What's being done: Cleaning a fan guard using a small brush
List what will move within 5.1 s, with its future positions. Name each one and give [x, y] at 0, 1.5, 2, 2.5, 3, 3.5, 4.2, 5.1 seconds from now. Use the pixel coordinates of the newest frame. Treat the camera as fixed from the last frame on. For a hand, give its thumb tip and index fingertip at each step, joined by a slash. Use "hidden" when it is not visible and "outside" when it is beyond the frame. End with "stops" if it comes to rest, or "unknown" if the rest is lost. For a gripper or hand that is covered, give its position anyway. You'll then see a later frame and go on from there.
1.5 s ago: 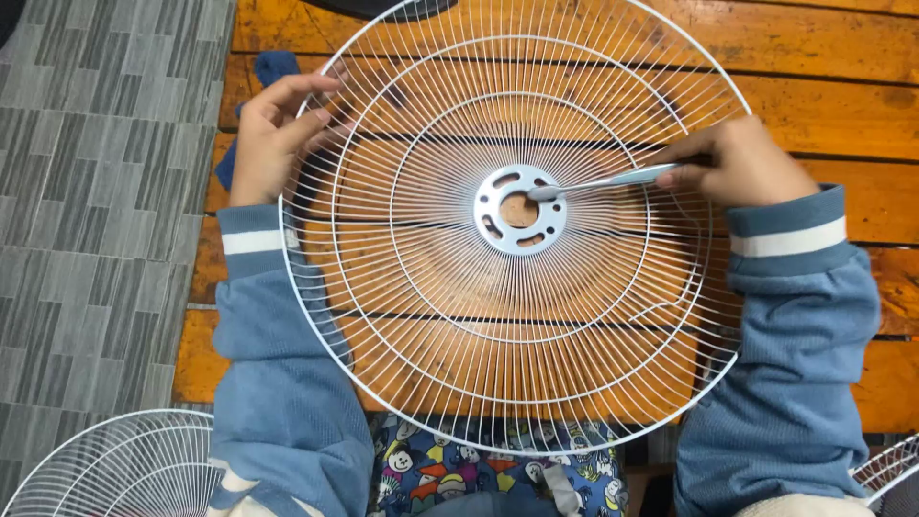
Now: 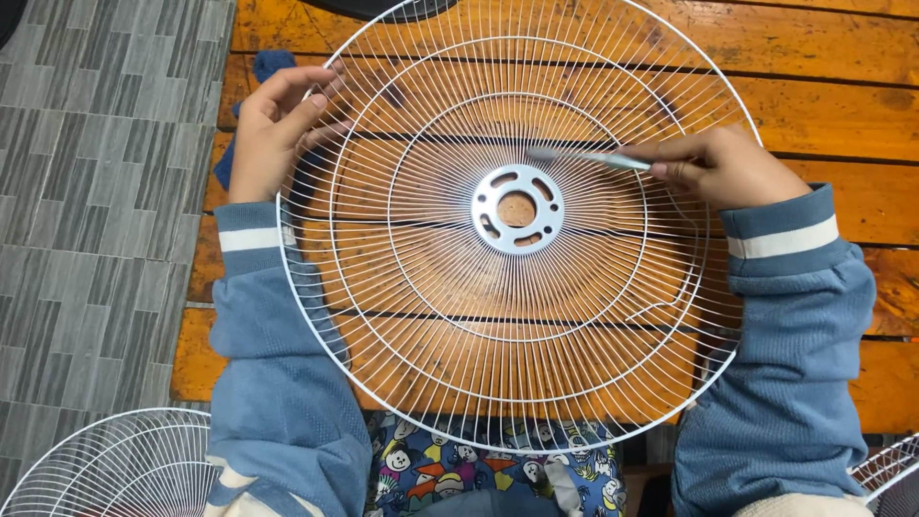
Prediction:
grey-green toothbrush: [606, 159] [624, 128] [647, 96] [642, 94] [643, 89] [657, 83] [665, 60] [634, 126]
right hand: [660, 173]/[630, 157] [675, 152]/[647, 122] [688, 133]/[661, 103] [690, 142]/[656, 100] [688, 129]/[664, 95] [705, 107]/[687, 85] [719, 95]/[694, 65] [678, 159]/[643, 125]

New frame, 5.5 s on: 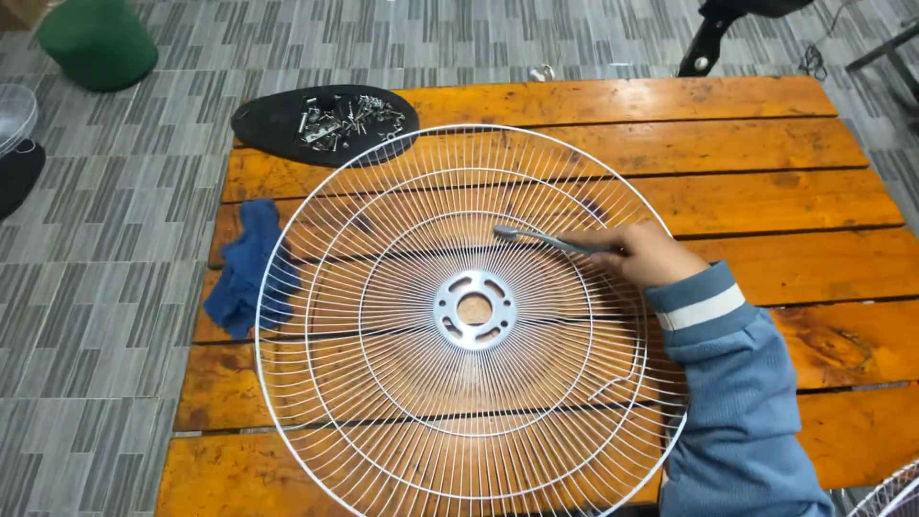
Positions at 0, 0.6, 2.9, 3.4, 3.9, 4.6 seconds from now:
grey-green toothbrush: [557, 241] [559, 240] [554, 234] [554, 234] [553, 233] [547, 271]
left hand: [269, 435]/[266, 406] [202, 436]/[200, 414] unknown
right hand: [586, 261]/[558, 237] [585, 257]/[559, 233] [582, 254]/[556, 229] [583, 251]/[555, 227] [583, 255]/[562, 228] [580, 290]/[550, 263]

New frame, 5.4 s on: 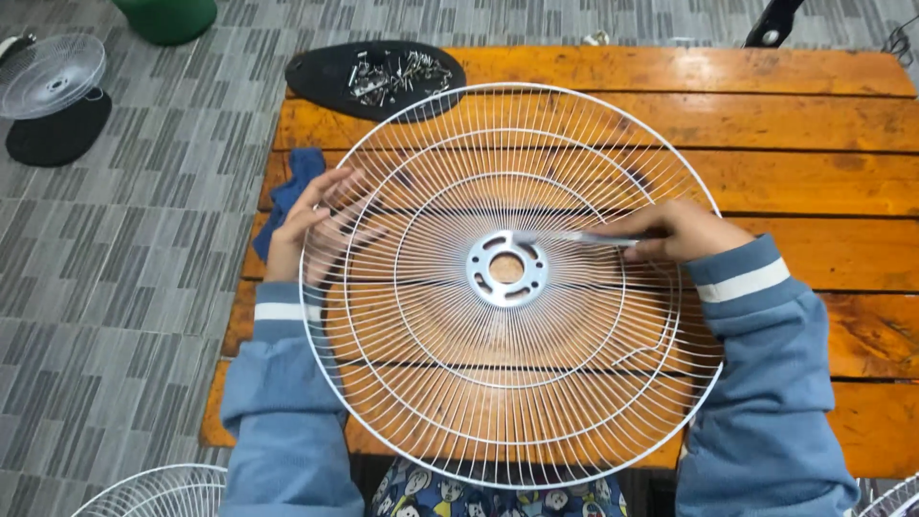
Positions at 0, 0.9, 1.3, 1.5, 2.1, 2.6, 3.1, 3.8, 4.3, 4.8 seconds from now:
grey-green toothbrush: [582, 238] [615, 242] [574, 248] [568, 249] [568, 244] [584, 244] [587, 271] [556, 283] [561, 262] [556, 297]
left hand: [329, 215]/[349, 167] [333, 221]/[346, 167] [338, 224]/[348, 167] [339, 227]/[349, 169] [337, 235]/[349, 169] [338, 237]/[353, 173] [338, 235]/[356, 173] [339, 226]/[352, 172] stops
right hand: [617, 266]/[587, 235] [636, 254]/[593, 233] [635, 255]/[587, 236] [627, 249]/[579, 238] [636, 237]/[583, 233] [653, 247]/[600, 235] [650, 275]/[605, 260] [598, 287]/[573, 284] [605, 272]/[569, 258] [605, 291]/[576, 286]

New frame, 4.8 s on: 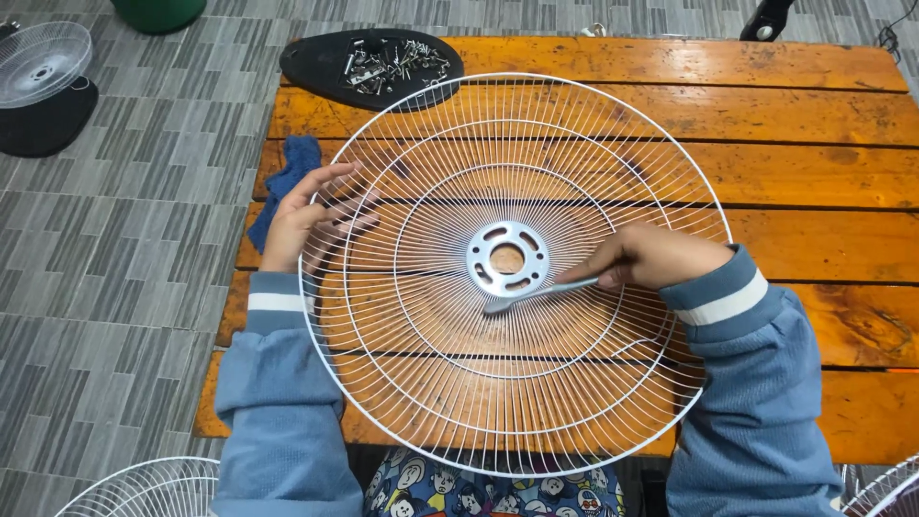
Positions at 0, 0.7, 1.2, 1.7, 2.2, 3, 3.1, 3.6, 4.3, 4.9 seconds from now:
white wire fan guard: [507, 258] [508, 258] [512, 253] [510, 241] [509, 244] [510, 239] [508, 236] [507, 236] [513, 238] [509, 230]
grey-green toothbrush: [554, 289] [558, 320] [568, 299] [555, 292] [541, 304] [546, 255] [537, 276] [526, 270] [530, 253] [508, 273]
left hand: [335, 213]/[349, 158] [337, 213]/[351, 159] [334, 221]/[355, 169] [338, 224]/[360, 181] [337, 221]/[357, 183] [334, 218]/[354, 183] [334, 220]/[355, 185] [336, 224]/[357, 193] [340, 215]/[348, 201] [337, 213]/[346, 201]
right hand: [603, 283]/[574, 278] [607, 311]/[572, 304] [619, 297]/[586, 287] [588, 279]/[569, 272] [568, 275]/[564, 257] [571, 245]/[577, 227] [562, 264]/[568, 243] [556, 251]/[566, 234] [556, 244]/[569, 226] [539, 257]/[551, 239]

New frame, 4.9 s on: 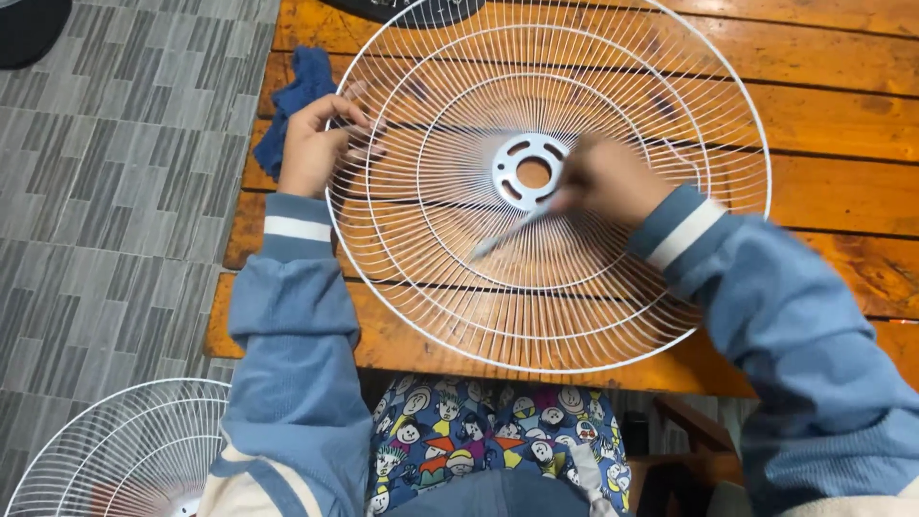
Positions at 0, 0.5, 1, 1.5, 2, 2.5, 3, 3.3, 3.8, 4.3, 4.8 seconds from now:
grey-green toothbrush: [526, 220] [550, 189] [510, 222] [549, 178] [520, 201] [509, 212] [532, 188] [515, 219] [529, 196] [547, 181] [528, 219]
left hand: [348, 144]/[359, 130] [349, 153]/[361, 136] [347, 162]/[364, 129] [349, 167]/[368, 137] [351, 163]/[367, 133] [339, 153]/[328, 82] [354, 127]/[353, 100] [346, 146]/[344, 128] [344, 168]/[356, 96] [348, 149]/[353, 121] [358, 125]/[346, 154]
right hand: [559, 204]/[574, 186] [580, 190]/[598, 173] [542, 206]/[560, 184] [575, 177]/[599, 152] [552, 201]/[567, 176] [550, 207]/[556, 181] [572, 176]/[577, 156] [553, 193]/[552, 173] [566, 165]/[565, 148] [579, 157]/[583, 144] [561, 206]/[564, 190]

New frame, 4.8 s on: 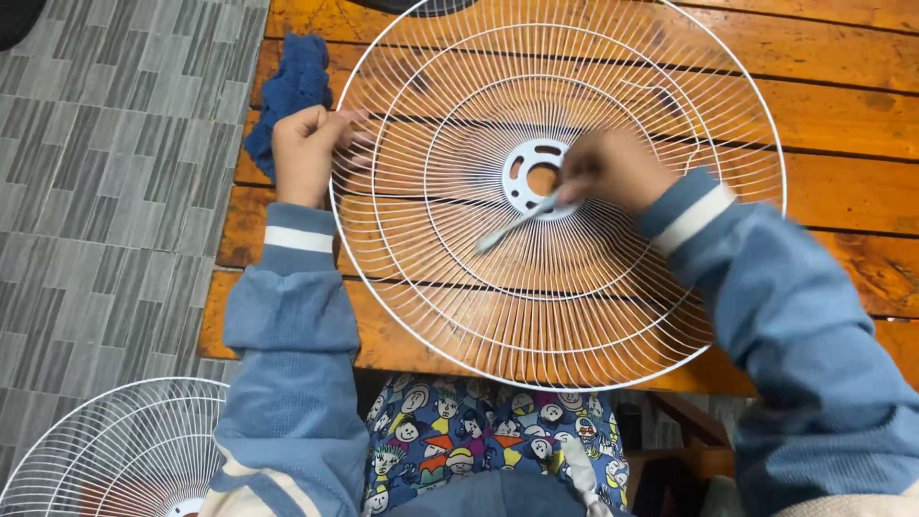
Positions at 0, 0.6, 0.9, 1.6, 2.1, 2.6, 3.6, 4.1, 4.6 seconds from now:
white wire fan guard: [543, 178] [547, 180] [545, 181] [547, 183] [543, 173] [533, 158] [542, 169] stops
grey-green toothbrush: [528, 215] [510, 257] [537, 231] [541, 218] [531, 221] [482, 260] [522, 214] [542, 191] [523, 229]
left hand: [355, 118]/[343, 148] [343, 127]/[343, 97] [346, 131]/[350, 96] [344, 144]/[353, 91] [335, 154]/[337, 109] [340, 205]/[312, 131] [339, 193]/[320, 145] [342, 182]/[330, 157] [342, 194]/[326, 128]
right hand: [562, 202]/[565, 185] [551, 289]/[513, 242] [559, 275]/[527, 224] [571, 256]/[539, 207] [565, 269]/[520, 222] [527, 276]/[482, 233] [560, 243]/[511, 205] [574, 220]/[536, 184] [561, 261]/[514, 223]

